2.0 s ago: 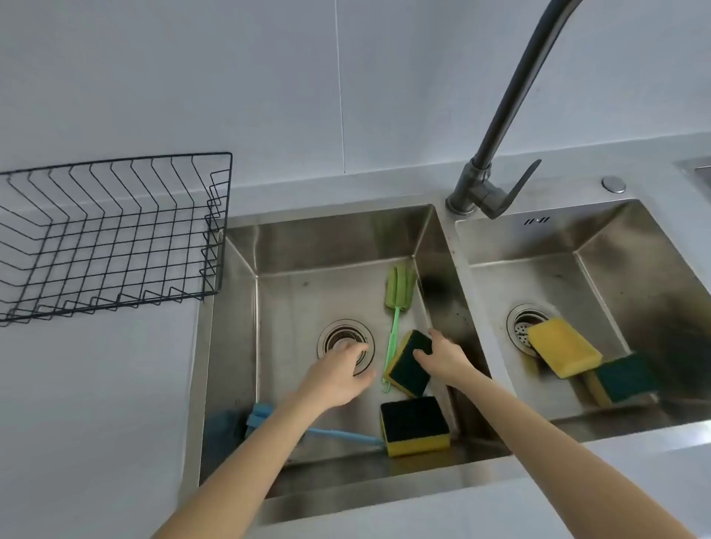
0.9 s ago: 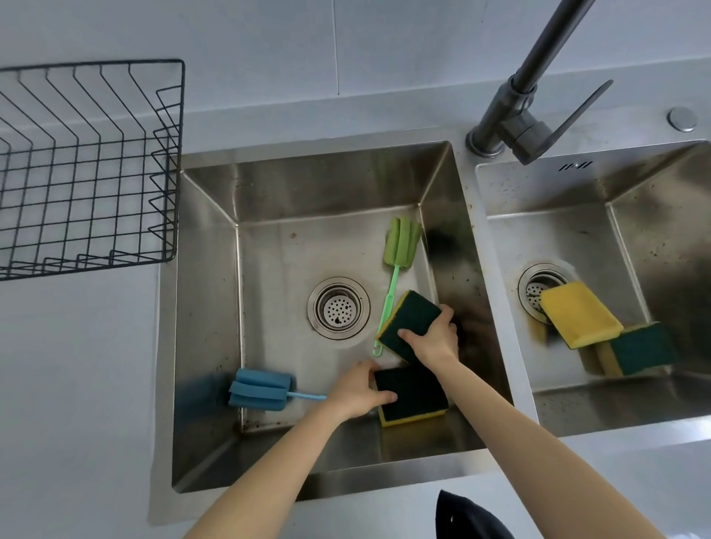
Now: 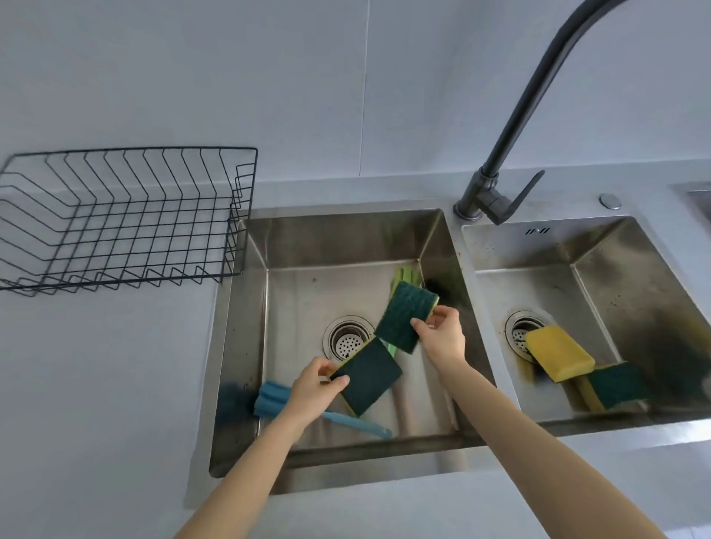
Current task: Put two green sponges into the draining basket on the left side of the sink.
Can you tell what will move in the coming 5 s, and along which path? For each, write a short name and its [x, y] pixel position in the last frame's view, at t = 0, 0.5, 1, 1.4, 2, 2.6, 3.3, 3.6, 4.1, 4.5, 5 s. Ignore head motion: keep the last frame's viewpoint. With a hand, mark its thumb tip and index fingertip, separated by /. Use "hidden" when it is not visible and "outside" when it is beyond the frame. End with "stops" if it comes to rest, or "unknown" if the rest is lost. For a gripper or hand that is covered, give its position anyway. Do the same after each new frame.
green and yellow sponge: [407, 316] [394, 299] [328, 264] [273, 226] [209, 187] [210, 197] [216, 201] stops
green and yellow sponge: [367, 376] [322, 358] [212, 328] [113, 284] [60, 214] [96, 207] [102, 209] [127, 195] [169, 202] [172, 203] [176, 205]
left hand: [349, 373]/[341, 367] [301, 356]/[295, 350] [201, 329]/[193, 336] [109, 289]/[101, 298] [54, 228]/[52, 235] [79, 221]/[74, 224] [79, 220]/[74, 224] [104, 200]/[102, 207] [154, 205]/[151, 220] [153, 207]/[152, 205] [157, 207]/[148, 185]
right hand: [415, 319]/[433, 308] [402, 301]/[418, 290] [339, 264]/[356, 254] [287, 222]/[305, 211] [215, 174]/[228, 165] [212, 185]/[221, 172] [215, 224]/[203, 189] [207, 221]/[203, 190] [199, 219]/[204, 193] stops

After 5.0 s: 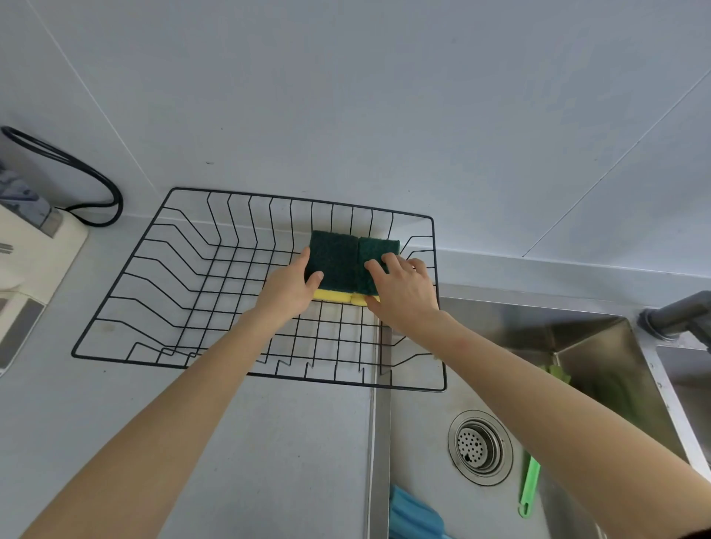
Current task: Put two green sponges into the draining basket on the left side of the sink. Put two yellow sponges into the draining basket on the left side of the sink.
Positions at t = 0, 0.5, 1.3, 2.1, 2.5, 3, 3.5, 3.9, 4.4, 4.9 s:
left hand: [319, 270]/[307, 240] [334, 284]/[331, 254] [486, 342]/[478, 286] outside outside outside outside outside outside outside
right hand: [364, 290]/[367, 258] [380, 296]/[378, 251] [532, 364]/[533, 301] outside outside outside outside outside outside outside

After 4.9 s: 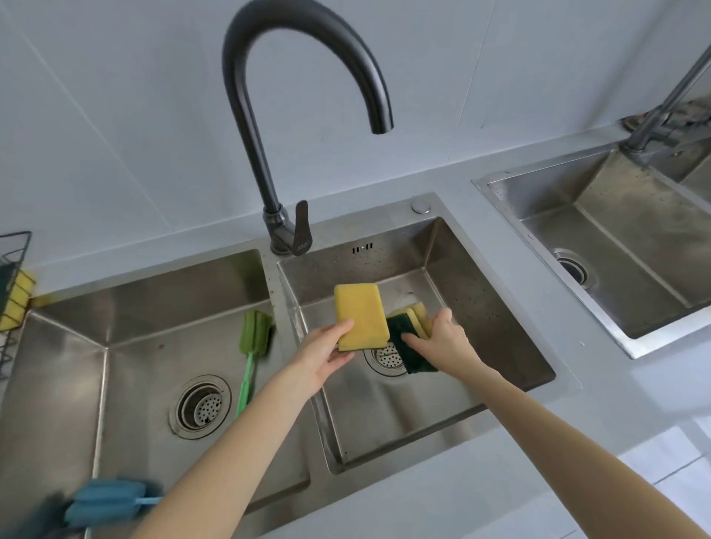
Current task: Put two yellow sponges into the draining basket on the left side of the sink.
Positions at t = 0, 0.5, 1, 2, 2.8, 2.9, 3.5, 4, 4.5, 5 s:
bright yellow sponge: [361, 316] [277, 312] [210, 331] outside outside outside outside outside outside outside
stained brownish-yellow sponge: [412, 337] [321, 324] [251, 341] [62, 354] outside outside outside outside outside outside
left hand: [352, 323]/[349, 327] [270, 325]/[264, 323] [195, 348]/[202, 347] outside outside outside outside outside outside outside
right hand: [399, 328]/[427, 320] [334, 302]/[338, 308] [266, 319]/[268, 322] [70, 333]/[116, 324] outside outside outside outside outside outside

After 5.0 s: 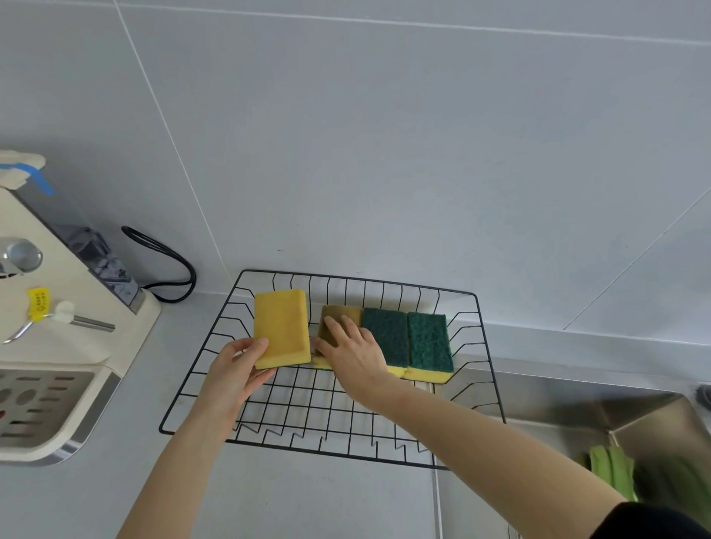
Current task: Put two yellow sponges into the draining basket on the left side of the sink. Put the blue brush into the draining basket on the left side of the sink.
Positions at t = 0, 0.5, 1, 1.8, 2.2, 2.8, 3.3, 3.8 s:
bright yellow sponge: [281, 328] [290, 332] stops
left hand: [267, 338]/[265, 338] [274, 336]/[267, 336] [306, 352]/[277, 321] [319, 343]/[282, 310] [371, 360]/[339, 313] [525, 468]/[484, 386] outside/[596, 496] outside
right hand: [341, 368]/[312, 328] [338, 359]/[331, 313] [342, 360]/[335, 316] [349, 369]/[347, 313] [403, 388]/[404, 327] [539, 479]/[538, 397] outside/[617, 489] outside

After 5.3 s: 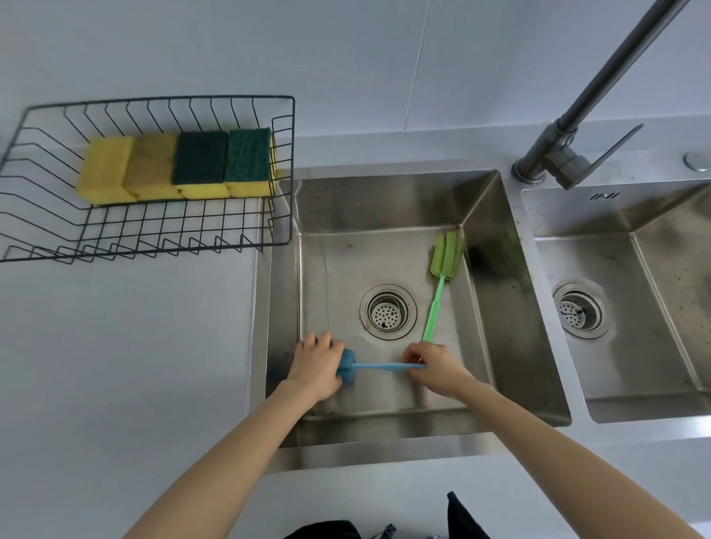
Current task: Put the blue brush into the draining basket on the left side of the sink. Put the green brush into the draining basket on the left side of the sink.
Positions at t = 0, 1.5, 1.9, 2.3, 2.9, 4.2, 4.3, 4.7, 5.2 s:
blue sponge brush: [362, 366] [268, 184] [264, 168] [271, 174] stops
left hand: [340, 371]/[341, 343] [213, 203]/[210, 167] [225, 192]/[219, 163] [234, 197]/[227, 172] [240, 192]/[226, 155] [416, 313]/[415, 298] [419, 321]/[417, 306] [426, 340]/[420, 326] [427, 330]/[420, 321]
right hand: [408, 366]/[401, 359] [380, 145]/[361, 146] [343, 118]/[335, 119] [339, 133]/[334, 134] [366, 173]/[367, 160] [448, 292]/[451, 286] [445, 293]/[449, 288] [433, 296]/[436, 292] [428, 293]/[430, 292]

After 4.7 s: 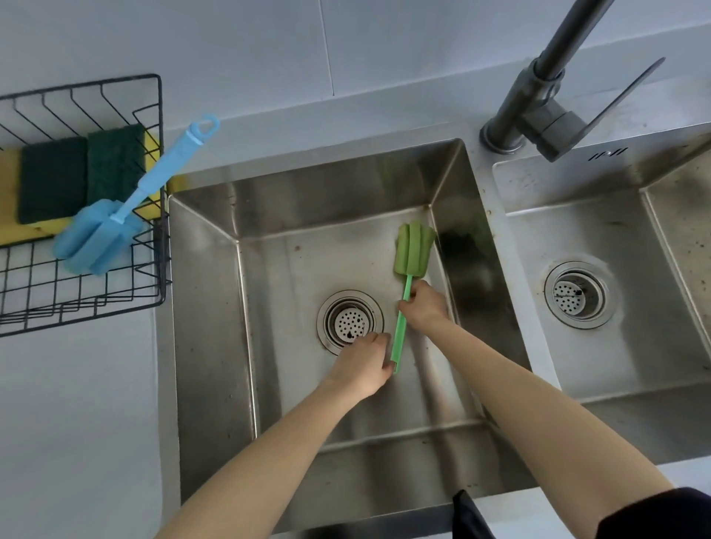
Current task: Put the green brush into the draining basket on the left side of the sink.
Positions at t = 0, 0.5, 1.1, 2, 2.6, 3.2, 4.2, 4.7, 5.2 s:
green sponge brush: [408, 288] [399, 285] [369, 276] [307, 287] [208, 272] [108, 221] [139, 242] [158, 245] [152, 252]
left hand: [392, 359]/[387, 339] [392, 348]/[386, 333] [384, 340]/[380, 339] [274, 314]/[244, 225] [130, 319]/[87, 250] [52, 286]/[21, 232] [80, 282]/[76, 242] [113, 287]/[96, 252] [82, 292]/[93, 250]
right hand: [399, 301]/[405, 293] [392, 300]/[396, 296] [364, 305]/[369, 292] [364, 328]/[335, 301] [290, 293]/[264, 281] [182, 150]/[166, 160] [204, 181]/[197, 190] [210, 199]/[202, 203] [214, 212]/[213, 210]

